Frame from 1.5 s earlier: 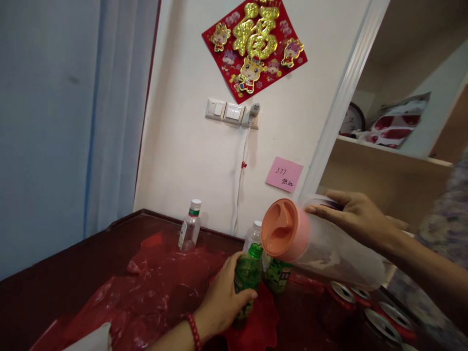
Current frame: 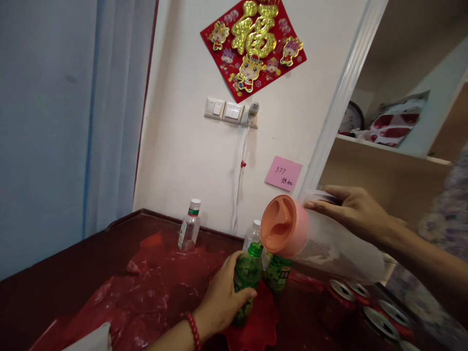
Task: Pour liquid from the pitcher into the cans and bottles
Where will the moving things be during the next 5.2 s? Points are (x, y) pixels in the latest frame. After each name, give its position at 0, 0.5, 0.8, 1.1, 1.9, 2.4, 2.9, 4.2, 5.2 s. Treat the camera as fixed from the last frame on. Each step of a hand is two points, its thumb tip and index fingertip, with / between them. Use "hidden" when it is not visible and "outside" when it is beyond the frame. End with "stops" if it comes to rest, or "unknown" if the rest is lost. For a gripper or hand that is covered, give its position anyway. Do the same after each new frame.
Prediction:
clear pitcher with orange lid: (322, 242) (321, 241) (321, 241) (321, 240) (320, 239) (321, 238) (321, 239) (318, 252) (345, 311)
left hand: (249, 295)/(249, 254) (250, 295)/(249, 254) (249, 294)/(249, 254) (249, 294)/(249, 254) (250, 294)/(249, 253) (250, 295)/(248, 253) (248, 295)/(248, 254) (249, 290)/(247, 252) (256, 285)/(247, 251)
right hand: (304, 201)/(325, 212) (303, 201)/(320, 210) (304, 202)/(320, 211) (304, 200)/(319, 209) (302, 201)/(320, 209) (302, 201)/(324, 211) (302, 201)/(325, 211) (309, 212)/(329, 225) (380, 312)/(366, 319)

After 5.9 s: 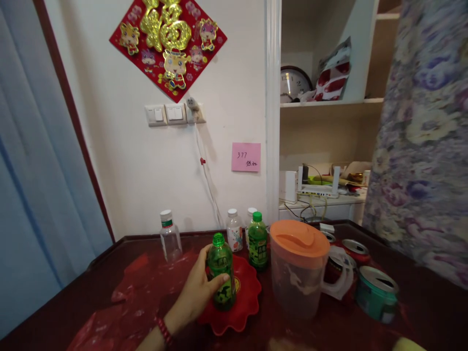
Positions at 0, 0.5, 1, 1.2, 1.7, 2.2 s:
green bottle cap: hidden (227, 242) (218, 242) (217, 236) (219, 239) (217, 244)
left hand: (227, 273)/(218, 246) (225, 277)/(218, 246) (224, 283)/(219, 247) stops

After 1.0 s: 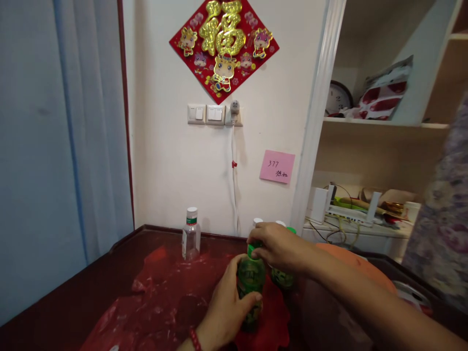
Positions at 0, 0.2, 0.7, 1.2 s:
right hand: (254, 253)/(249, 249) (241, 248)/(256, 245) (247, 250)/(255, 250) (244, 240)/(256, 248)

